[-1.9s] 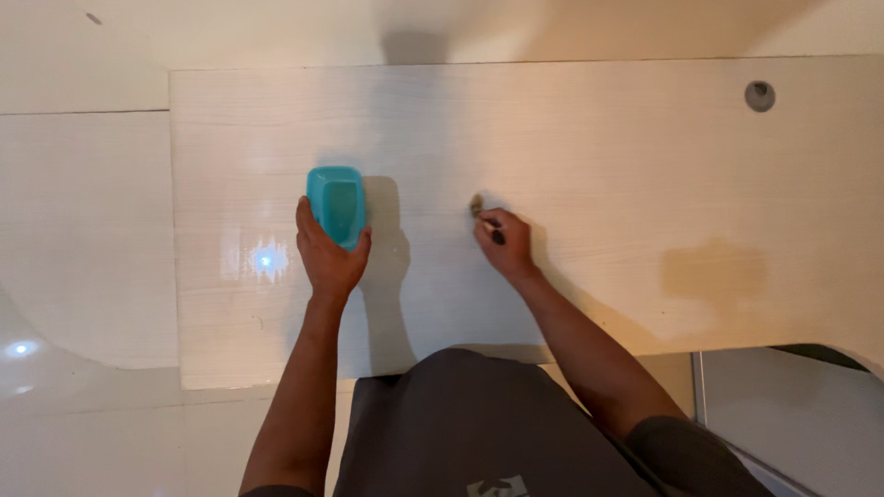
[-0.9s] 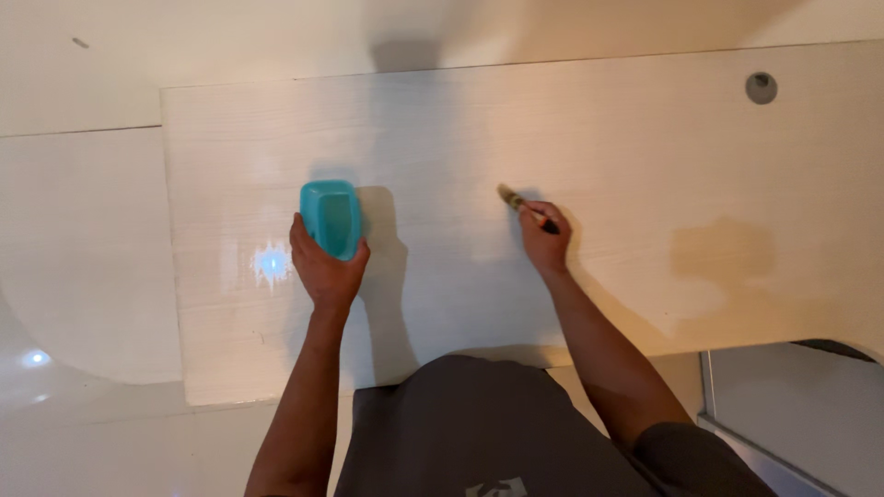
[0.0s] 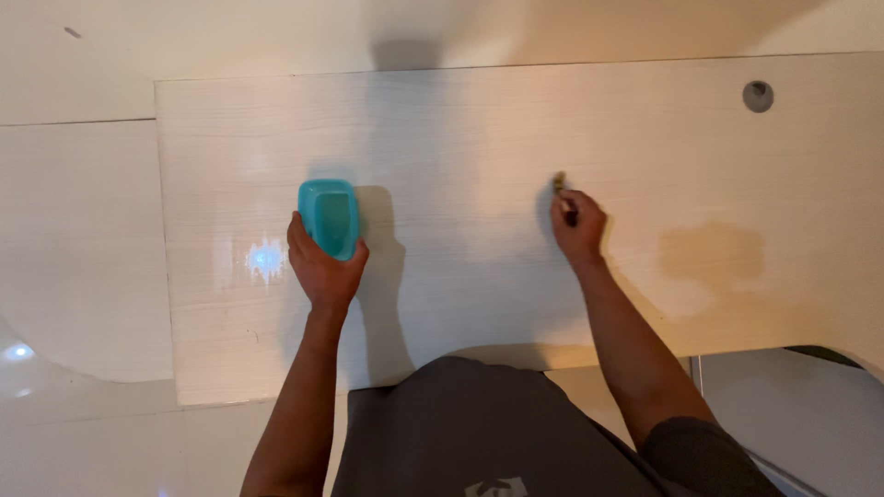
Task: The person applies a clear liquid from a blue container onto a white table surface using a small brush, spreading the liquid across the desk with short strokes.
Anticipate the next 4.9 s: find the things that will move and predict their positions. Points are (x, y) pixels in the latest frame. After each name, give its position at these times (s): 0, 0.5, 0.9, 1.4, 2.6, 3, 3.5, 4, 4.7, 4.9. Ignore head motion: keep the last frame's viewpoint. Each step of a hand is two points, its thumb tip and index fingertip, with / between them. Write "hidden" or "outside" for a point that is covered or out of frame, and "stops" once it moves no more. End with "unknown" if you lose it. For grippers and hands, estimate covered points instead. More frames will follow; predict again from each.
small paintbrush with dark handle: (564, 199) (461, 202) (415, 194) (489, 183) (459, 170) (398, 174) (481, 160) (584, 156) (440, 149) (404, 151)
right hand: (557, 198)/(562, 193) (452, 204)/(457, 196) (402, 194)/(406, 188) (482, 185)/(486, 179) (452, 172)/(457, 166) (386, 174)/(390, 163) (475, 158)/(480, 151) (579, 155)/(587, 148) (433, 152)/(436, 139) (395, 154)/(397, 139)

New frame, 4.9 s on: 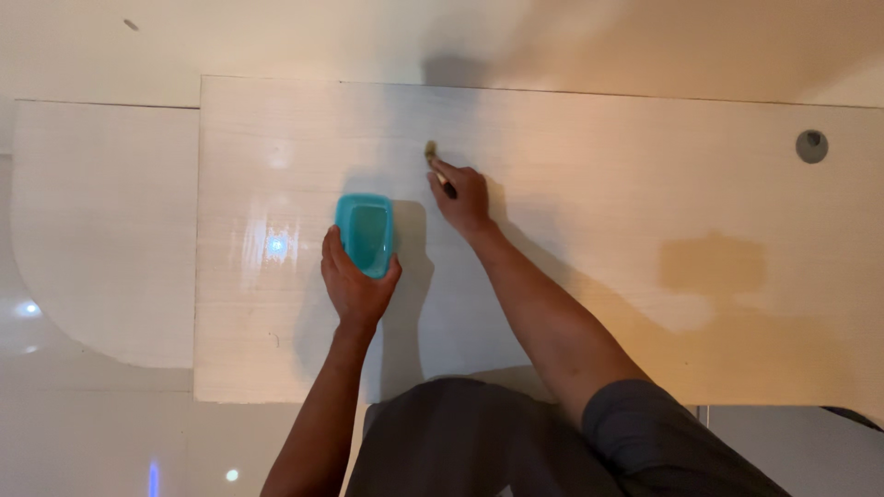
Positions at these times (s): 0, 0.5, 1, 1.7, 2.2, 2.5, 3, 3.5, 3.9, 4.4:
blue plastic container: (365, 233) (367, 227) (377, 207) (376, 202) stops
small paintbrush with dark handle: (439, 171) (472, 153) (611, 169) (536, 159) (438, 153) (444, 140) (545, 142) (640, 144) (571, 142) (442, 134)
left hand: (393, 256)/(334, 226) (397, 250)/(330, 221) (405, 233)/(337, 198) (407, 227)/(336, 192) (408, 223)/(345, 190) stops
right hand: (430, 174)/(433, 159) (466, 154)/(472, 145) (605, 171)/(614, 164) (529, 161)/(532, 148) (427, 154)/(431, 141) (435, 140)/(441, 129) (540, 140)/(545, 133) (636, 139)/(645, 133) (565, 141)/(571, 128) (434, 137)/(435, 120)

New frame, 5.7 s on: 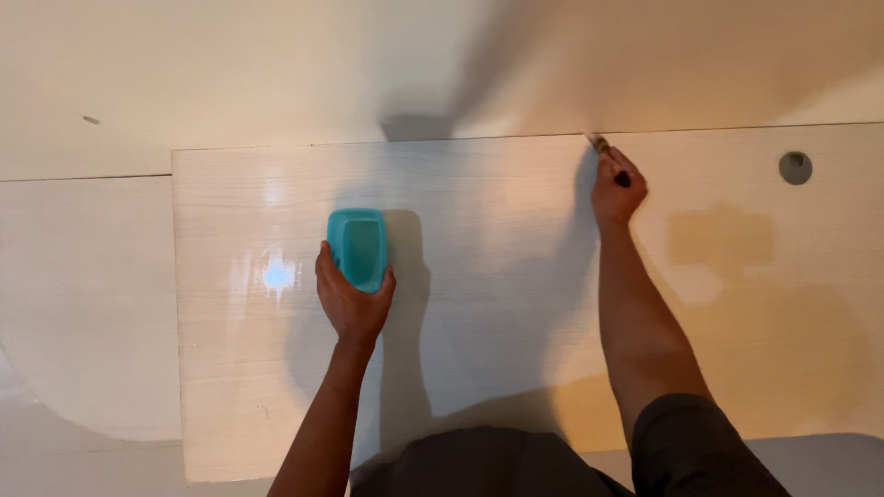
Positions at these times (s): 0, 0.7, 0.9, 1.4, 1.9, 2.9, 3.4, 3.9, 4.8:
small paintbrush with dark handle: (609, 159) (537, 166) (487, 168) (401, 179) (500, 175) (529, 185) (412, 199) (479, 191) (644, 196)
right hand: (604, 157)/(612, 150) (530, 167)/(536, 154) (482, 174)/(485, 158) (389, 183)/(393, 167) (493, 175)/(497, 165) (523, 187)/(524, 173) (403, 208)/(401, 189) (474, 191)/(479, 184) (637, 190)/(648, 182)

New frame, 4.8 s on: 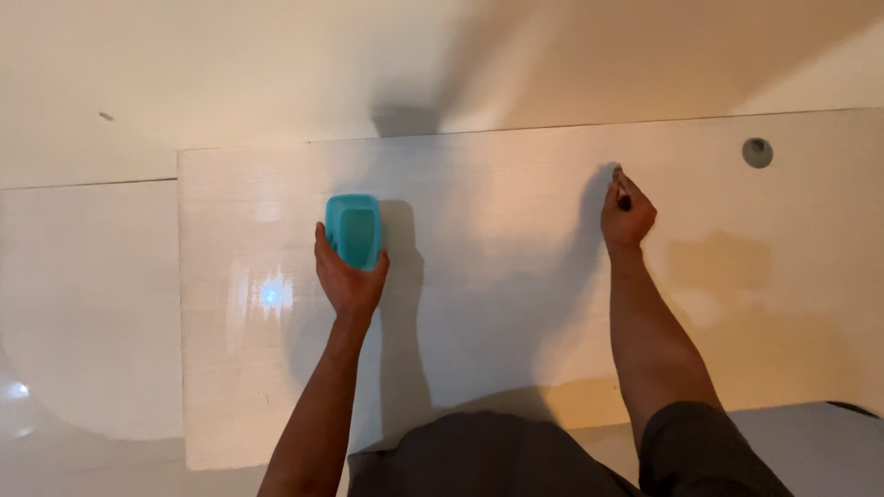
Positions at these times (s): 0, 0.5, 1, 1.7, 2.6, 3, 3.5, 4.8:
blue plastic container: (354, 229) (350, 272) (323, 294) (335, 300) (347, 304) stops
small paintbrush with dark handle: (622, 188) (484, 213) (384, 236) (520, 223) (554, 232) (441, 238) (385, 248) (523, 251)
left hand: (384, 252)/(317, 224) (381, 291)/(310, 267) (355, 313)/(280, 291) (366, 321)/(296, 294) (378, 323)/(305, 301) (369, 326)/(299, 303) (371, 328)/(301, 303) (377, 326)/(311, 299)
right hand: (615, 183)/(625, 175) (479, 218)/(477, 203) (375, 240)/(377, 224) (514, 225)/(519, 214) (546, 235)/(548, 210) (436, 245)/(434, 231) (378, 252)/(380, 239) (514, 254)/(516, 235)

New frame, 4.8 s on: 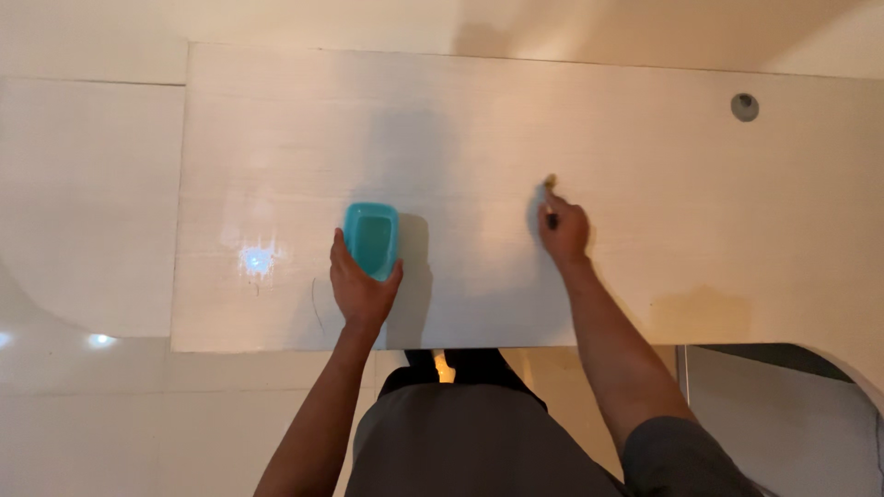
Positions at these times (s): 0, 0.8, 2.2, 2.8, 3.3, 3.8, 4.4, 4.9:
small paintbrush with dark handle: (550, 202) (428, 213) (559, 215) (419, 220) (462, 223) (571, 222) (604, 235) (480, 237)
left hand: (400, 263)/(336, 229) (398, 263)/(335, 229) (395, 267)/(329, 236) (395, 270)/(333, 238) (394, 270)/(331, 239) (393, 271)/(329, 239) (396, 271)/(329, 240) (396, 276)/(320, 238)
right hand: (540, 204)/(544, 185) (419, 216)/(422, 207) (548, 219)/(551, 204) (412, 228)/(409, 207) (457, 225)/(461, 216) (566, 222)/(568, 216) (595, 237)/(601, 218) (473, 243)/(476, 229)

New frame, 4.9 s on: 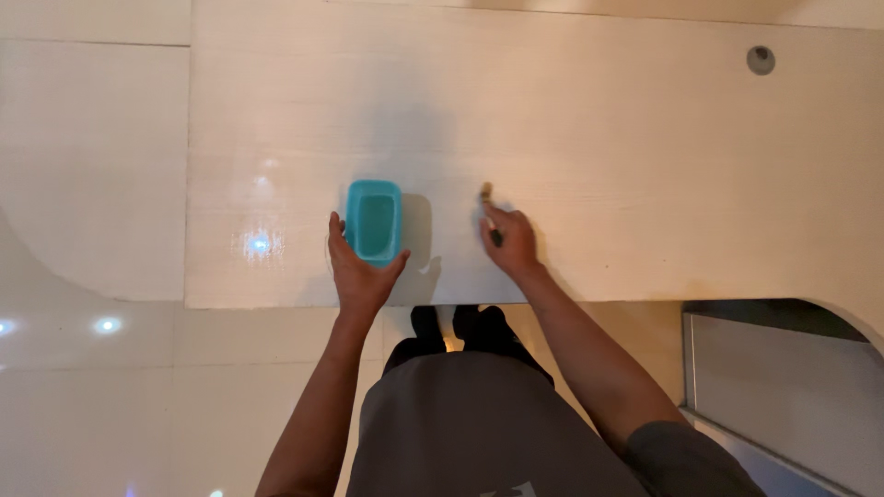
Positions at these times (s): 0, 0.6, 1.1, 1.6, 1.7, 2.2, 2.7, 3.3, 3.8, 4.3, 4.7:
small paintbrush with dark handle: (490, 215) (445, 190) (380, 204) (381, 226) (386, 218) (439, 203) (447, 216) (543, 220) (622, 225) (613, 244) (520, 234)
left hand: (405, 254)/(329, 215) (395, 259)/(340, 224) (394, 256)/(344, 220) (395, 256)/(343, 220) (395, 258)/(345, 221) (398, 260)/(344, 221) (412, 253)/(342, 216) (407, 253)/(343, 221) (399, 253)/(337, 221) (396, 256)/(333, 224) (385, 255)/(323, 224)
right hand: (483, 221)/(486, 207) (435, 184)/(435, 180) (374, 207)/(387, 209) (370, 228)/(392, 234) (371, 219)/(387, 228) (449, 196)/(442, 201) (440, 216)/(440, 209) (540, 220)/(542, 215) (618, 224)/(619, 219) (605, 244)/(612, 234) (512, 236)/(517, 227)

